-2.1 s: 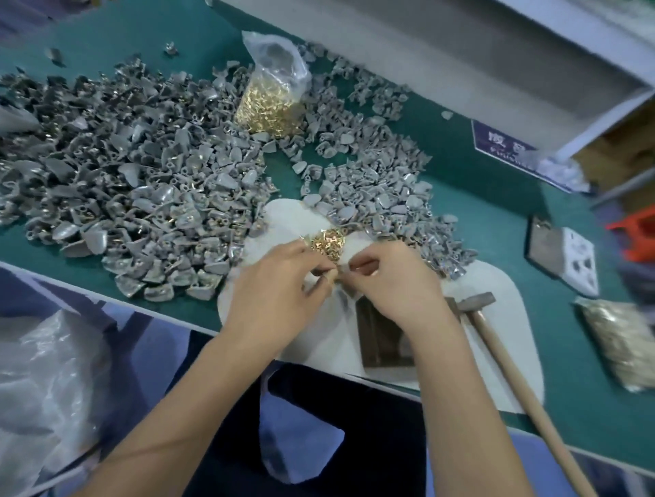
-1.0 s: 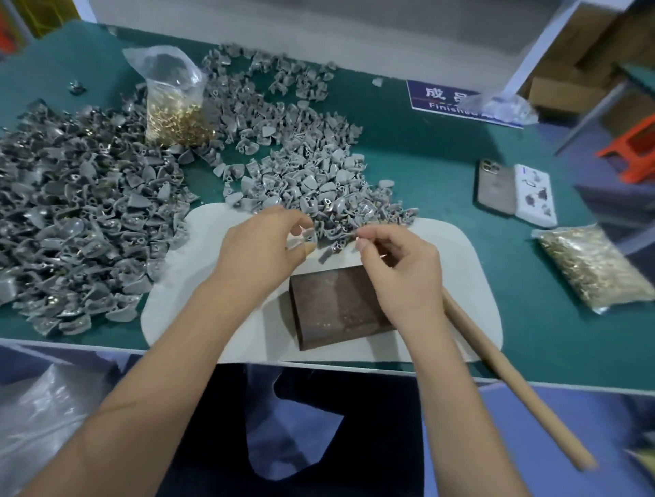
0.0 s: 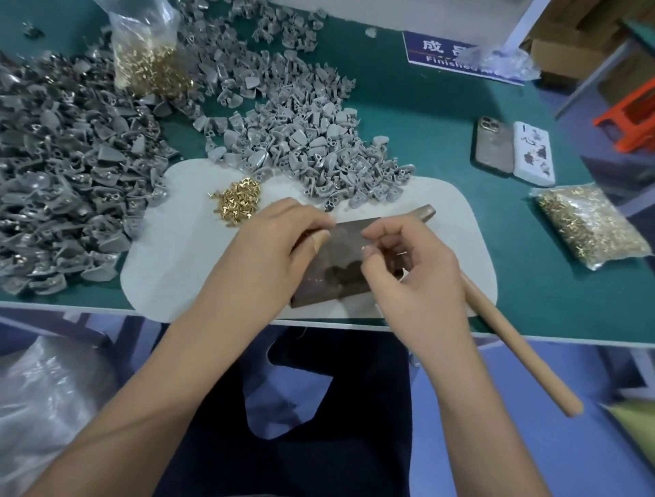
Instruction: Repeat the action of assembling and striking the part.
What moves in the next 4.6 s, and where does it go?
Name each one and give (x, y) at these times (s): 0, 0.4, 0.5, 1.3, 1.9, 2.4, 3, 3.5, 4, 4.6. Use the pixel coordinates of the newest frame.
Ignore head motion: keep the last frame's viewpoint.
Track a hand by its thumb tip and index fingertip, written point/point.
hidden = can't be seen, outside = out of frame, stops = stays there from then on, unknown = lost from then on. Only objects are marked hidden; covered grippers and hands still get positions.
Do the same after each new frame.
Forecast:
wooden-handled hammer: (489, 312) (489, 312) (489, 312) (489, 312) (489, 312) (489, 312) (489, 312) (437, 258) (437, 255) (430, 235)
small grey plastic part: hidden hidden (333, 197) (323, 218) (313, 256) (310, 255) (316, 258) (323, 267) (326, 261) (336, 249)
tiny brass rivet: hidden hidden hidden hidden hidden hidden (314, 253) (325, 261) (331, 258) (333, 247)
left hand: (320, 234)/(329, 224) (338, 198)/(321, 199) (337, 200)/(322, 202) (310, 217)/(322, 210) (306, 259)/(314, 247) (305, 257)/(306, 255) (307, 252)/(307, 248) (308, 258)/(312, 252) (339, 289)/(318, 240) (322, 247)/(322, 246)
right hand: (370, 250)/(364, 237) (371, 220)/(365, 208) (369, 221)/(363, 208) (359, 228)/(355, 217) (319, 249)/(317, 255) (330, 239)/(327, 250) (317, 248)/(314, 255) (436, 262)/(445, 252) (437, 261)/(445, 251) (437, 248)/(411, 242)

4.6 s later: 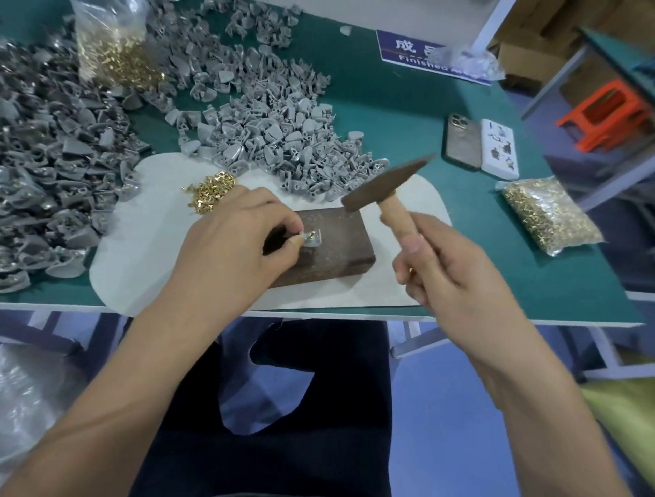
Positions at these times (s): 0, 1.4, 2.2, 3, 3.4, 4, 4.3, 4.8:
wooden-handled hammer: (399, 219) (392, 189) (404, 196) (399, 221) (425, 270) stops
small grey plastic part: (312, 239) (316, 235) (314, 236) (324, 217) (261, 215) (21, 210) (14, 202) hidden
tiny brass rivet: (310, 237) (316, 233) (314, 234) (324, 217) hidden hidden hidden hidden
left hand: (299, 237)/(299, 236) (307, 231)/(304, 230) (304, 229)/(301, 227) (304, 219)/(303, 218) (243, 218)/(243, 213) (5, 218)/(3, 213) (1, 218)/outside (84, 200)/(96, 192)
right hand: (408, 234)/(384, 229) (413, 202)/(387, 213) (420, 210)/(401, 217) (397, 226)/(401, 205) (275, 212)/(273, 207) (29, 204)/(42, 209) (24, 200)/(28, 206) (190, 167)/(186, 172)

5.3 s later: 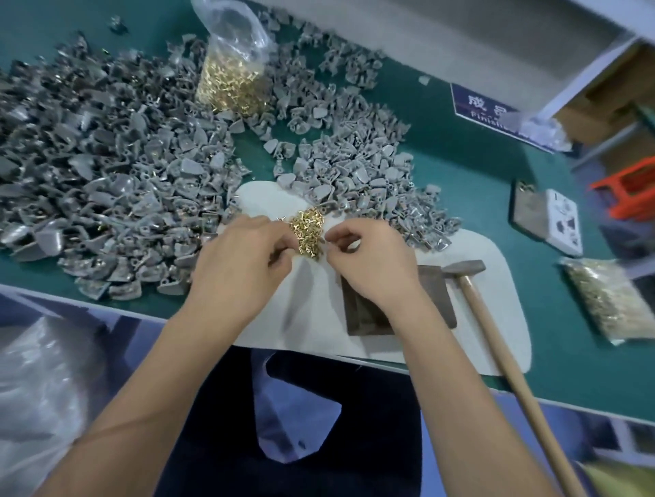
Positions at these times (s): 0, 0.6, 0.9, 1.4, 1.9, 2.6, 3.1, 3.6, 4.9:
small grey plastic part: hidden hidden hidden hidden (385, 230) (420, 249) (419, 300) (410, 301) (409, 303)
left hand: (289, 252)/(296, 244) (285, 261)/(293, 252) (283, 259)/(291, 250) (285, 259)/(292, 249) (378, 232)/(390, 222) (419, 253)/(434, 243) (414, 300)/(416, 295) (405, 302)/(408, 297) (402, 302)/(403, 299)
right hand: (328, 245)/(323, 241) (333, 236)/(325, 239) (326, 240)/(317, 250) (326, 240)/(328, 234) (447, 224)/(438, 225) (459, 263)/(464, 257) (454, 279)/(454, 290) (416, 294)/(413, 298) (415, 296)/(409, 304)

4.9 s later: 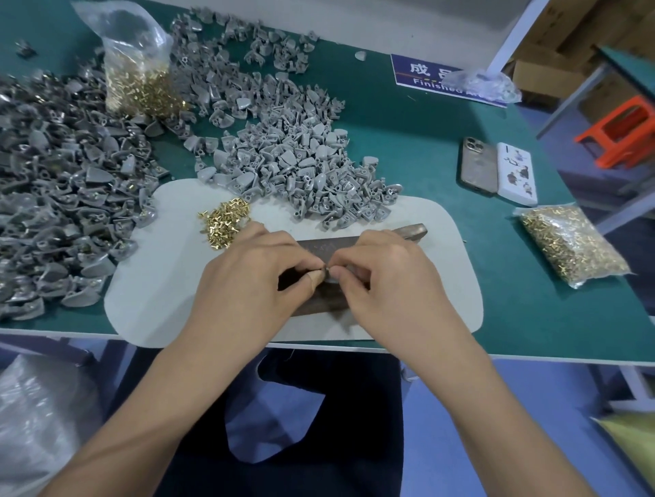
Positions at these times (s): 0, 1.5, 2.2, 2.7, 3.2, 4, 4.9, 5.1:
wooden-handled hammer: (409, 234) (407, 261) (420, 243) (375, 280) (415, 256) (475, 344) stops
small grey plastic part: (329, 276) (334, 273) (332, 275) (329, 276) (331, 272) (86, 258) hidden hidden
left hand: (320, 275)/(321, 273) (322, 276)/(324, 269) (320, 270)/(318, 271) (320, 273)/(319, 272) (317, 270)/(318, 271) (81, 270)/(74, 260) (101, 250)/(113, 257) (166, 255)/(174, 263)
right hand: (335, 267)/(330, 276) (427, 286)/(406, 257) (433, 270)/(413, 230) (390, 296)/(374, 258) (424, 275)/(411, 250) (96, 249)/(91, 255) (259, 211)/(252, 222) (253, 236)/(251, 235)

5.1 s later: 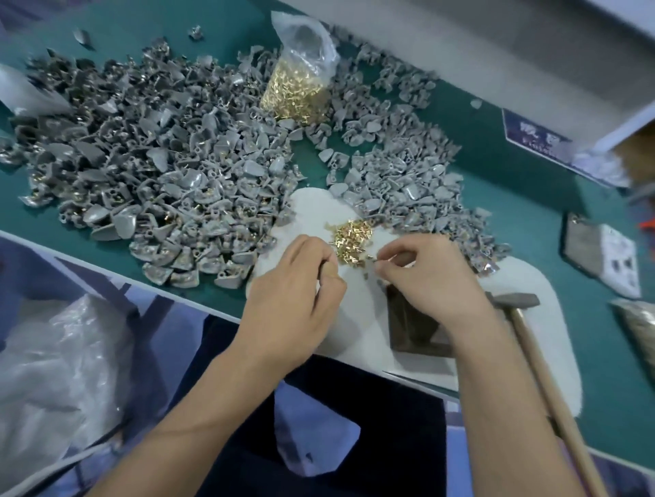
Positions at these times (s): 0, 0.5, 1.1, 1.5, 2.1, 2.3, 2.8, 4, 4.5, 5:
small grey plastic part: hidden hidden hidden (465, 256) (466, 308) (452, 321) (450, 319) (451, 325) stops
left hand: (331, 268)/(330, 276) (352, 277)/(355, 279) (435, 241)/(414, 242) (465, 258)/(456, 255) (462, 315)/(475, 308) (452, 328)/(458, 315) (439, 321)/(468, 319) (441, 320)/(447, 320) (445, 320)/(449, 314) (443, 320)/(450, 315)
right hand: (377, 261)/(377, 260) (393, 236)/(387, 249) (495, 291)/(498, 286) (509, 309)/(518, 302) (492, 318)/(498, 319) (504, 324)/(508, 325) (502, 324)/(508, 315) (460, 319)/(451, 322) (456, 318)/(448, 318) (461, 317)/(452, 315)

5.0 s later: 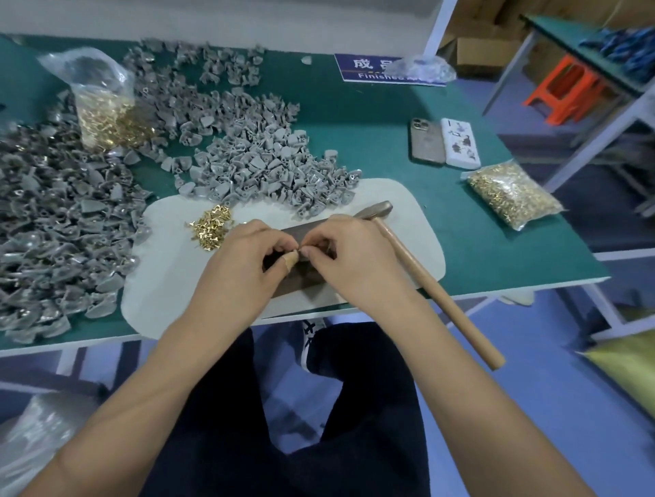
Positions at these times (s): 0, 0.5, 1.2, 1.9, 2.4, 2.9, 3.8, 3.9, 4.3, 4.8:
wooden-handled hammer: (425, 279) (425, 279) (425, 279) (388, 220) (336, 233) (331, 238) (381, 227) (374, 234) (374, 273) (374, 273)
small grey plastic part: (302, 254) (299, 254) (300, 255) (305, 255) (305, 254) (306, 255) (304, 252) (301, 251) (177, 259) hidden
left hand: (294, 255)/(298, 249) (290, 256)/(299, 249) (297, 254)/(303, 250) (298, 249)/(296, 246) (296, 250)/(297, 244) (296, 250)/(297, 244) (295, 248)/(294, 246) (291, 250)/(289, 252) (168, 267)/(167, 260) (29, 273)/(21, 260)
right hand: (304, 246)/(299, 248) (306, 245)/(303, 254) (309, 248)/(301, 255) (401, 226)/(406, 236) (361, 233)/(358, 257) (355, 234)/(366, 261) (400, 244)/(397, 226) (372, 232)/(369, 213) (187, 257)/(178, 245) (46, 234)/(41, 237)

